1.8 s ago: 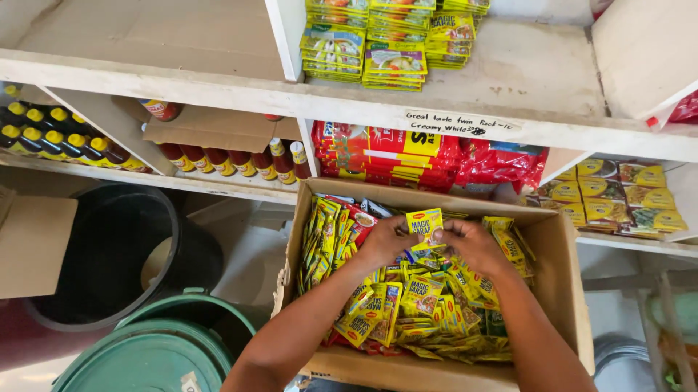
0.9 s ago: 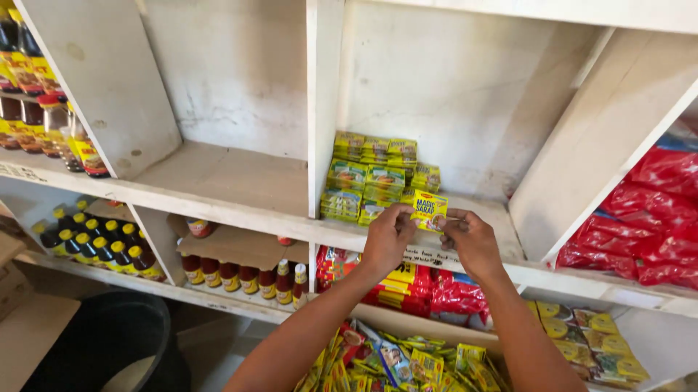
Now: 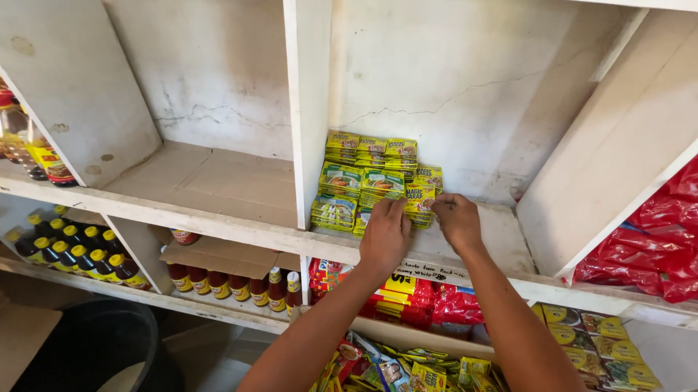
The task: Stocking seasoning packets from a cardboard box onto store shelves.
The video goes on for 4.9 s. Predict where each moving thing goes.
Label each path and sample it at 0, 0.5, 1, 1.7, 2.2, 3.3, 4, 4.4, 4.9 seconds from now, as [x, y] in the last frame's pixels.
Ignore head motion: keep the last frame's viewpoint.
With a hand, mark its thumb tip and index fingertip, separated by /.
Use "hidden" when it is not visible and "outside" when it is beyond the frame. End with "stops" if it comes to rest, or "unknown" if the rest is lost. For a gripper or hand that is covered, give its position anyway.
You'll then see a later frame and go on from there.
yellow Magic Sarap packet: [419, 198] [417, 203] [416, 202] [421, 212] stops
yellow and purple Knorr packet: hidden hidden hidden hidden hidden [399, 377] [400, 368] [409, 368] [401, 359]
left hand: [405, 216]/[404, 200] [406, 218]/[404, 205] [407, 219]/[404, 205] [424, 342]/[430, 334] [419, 371]/[423, 361] [389, 364]/[398, 375] [398, 367]/[407, 368] [400, 367]/[403, 368] [386, 342]/[396, 354]
right hand: [431, 204]/[436, 202] [430, 207]/[434, 205] [421, 215]/[432, 203] [447, 352]/[444, 346] [444, 376]/[445, 370] [405, 380]/[405, 378] [410, 373]/[420, 354] [415, 363]/[412, 361] [419, 359]/[416, 366]

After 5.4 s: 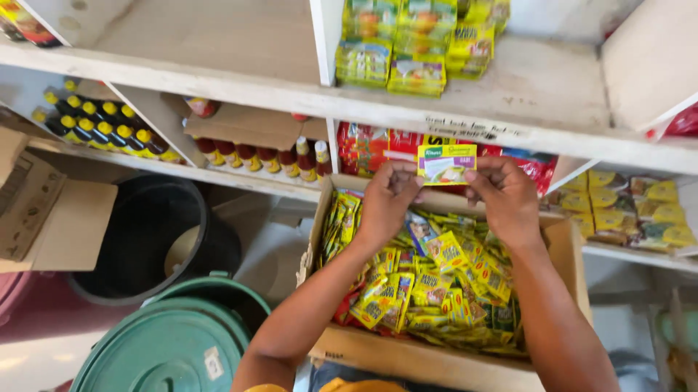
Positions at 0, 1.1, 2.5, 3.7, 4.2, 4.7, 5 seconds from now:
yellow and purple Knorr packet: [447, 164] [402, 75] [402, 29] stops
yellow Magic Sarap packet: hidden hidden hidden [443, 238] [438, 232] [434, 218] [443, 208]
left hand: [417, 181]/[417, 175] [388, 95]/[394, 85] [423, 188]/[426, 177] [431, 238]/[429, 240] [430, 233]/[427, 238] [426, 229]/[425, 231] [425, 218]/[424, 208]
right hand: [470, 175]/[471, 172] [428, 96]/[434, 79] [466, 184]/[462, 180] [444, 233]/[445, 228] [444, 232]/[441, 232] [447, 228]/[444, 228] [459, 214]/[457, 217]

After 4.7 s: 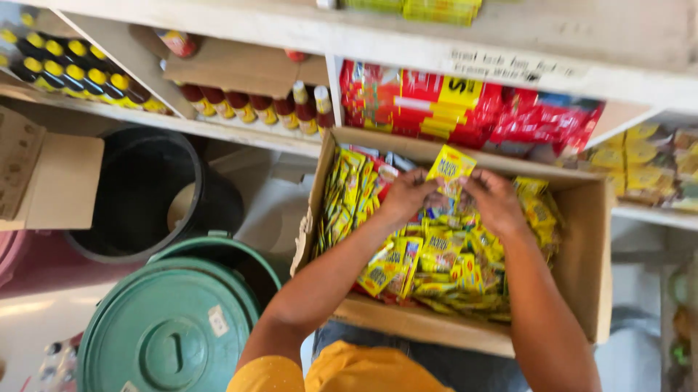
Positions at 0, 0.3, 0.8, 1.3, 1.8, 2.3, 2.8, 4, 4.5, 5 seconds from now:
yellow Magic Sarap packet: [449, 170] [461, 160] outside outside outside outside outside stops
left hand: [438, 181]/[438, 183] [439, 172]/[439, 161] outside outside outside outside [487, 100]/[493, 82] [437, 179]/[436, 183] [441, 186]/[433, 189] [437, 177]/[434, 187]
right hand: [463, 181]/[459, 180] [479, 166]/[476, 169] outside outside outside outside [505, 99]/[495, 101] [462, 182]/[457, 167] [450, 180]/[445, 176] [449, 181]/[442, 177]

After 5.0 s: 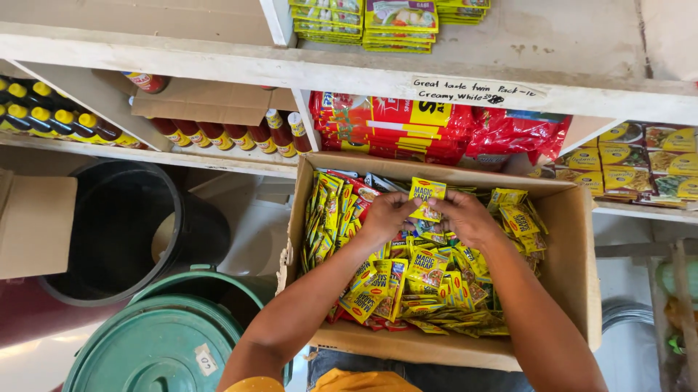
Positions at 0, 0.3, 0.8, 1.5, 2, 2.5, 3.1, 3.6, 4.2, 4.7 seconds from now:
yellow Magic Sarap packet: [426, 199] [423, 199] [424, 184] outside outside outside outside stops
blue and white sachet: [420, 217] [420, 217] [420, 217] [420, 217] [420, 217] [420, 217] [420, 217] [420, 217] [426, 215] [419, 194]
left hand: [420, 201]/[418, 210] [418, 197]/[417, 204] [408, 192]/[410, 188] outside outside outside [490, 10]/outside [427, 188]/[425, 184] [417, 213]/[418, 206] [411, 200]/[409, 193]
right hand: [432, 204]/[425, 199] [430, 203]/[423, 200] [438, 192]/[433, 196] outside outside outside outside [444, 194]/[443, 189] [453, 226]/[454, 203] [469, 213]/[468, 202]

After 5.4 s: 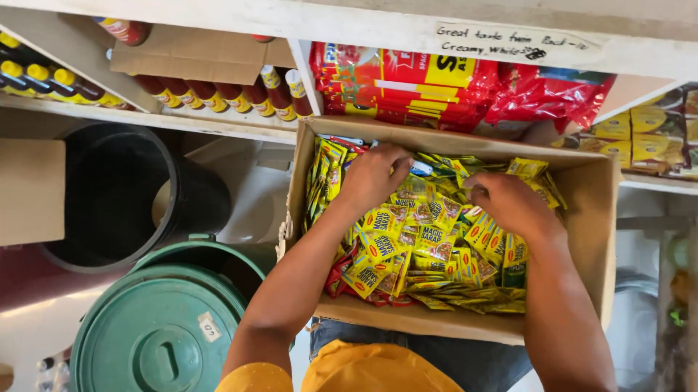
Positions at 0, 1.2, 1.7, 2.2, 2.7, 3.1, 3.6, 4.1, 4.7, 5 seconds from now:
yellow Magic Sarap packet: hidden [457, 171] [441, 172] [440, 152] [536, 18] outside outside outside outside outside
blue and white sachet: [418, 168] [395, 181] stops
left hand: [410, 162]/[407, 160] [445, 174]/[429, 181] [433, 159]/[431, 165] [435, 162]/[434, 155] [506, 41]/[497, 30] outside outside outside outside outside
right hand: [470, 196]/[467, 185] [456, 165]/[452, 161] [446, 169]/[439, 165] [453, 162]/[449, 167] [540, 42]/[524, 50] outside outside outside outside outside

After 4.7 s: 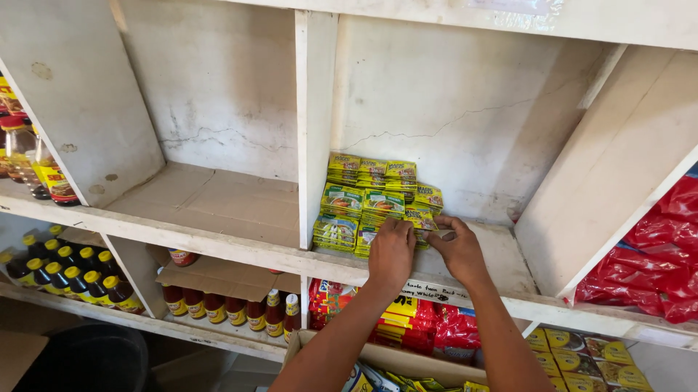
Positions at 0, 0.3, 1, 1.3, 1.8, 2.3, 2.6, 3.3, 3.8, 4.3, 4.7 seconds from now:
left hand: [412, 231]/[410, 229] [411, 231]/[409, 228] [409, 232]/[406, 220] [409, 233]/[407, 221] [409, 234]/[406, 219] [409, 234]/[406, 222] [407, 231]/[404, 216] [420, 326]/[420, 327] outside outside outside
right hand: [425, 237]/[435, 221] [427, 237]/[434, 224] [426, 230]/[432, 226] [425, 230]/[431, 227] [427, 234]/[433, 226] [426, 236]/[433, 224] [440, 232]/[441, 221] [427, 328]/[422, 329] outside outside outside

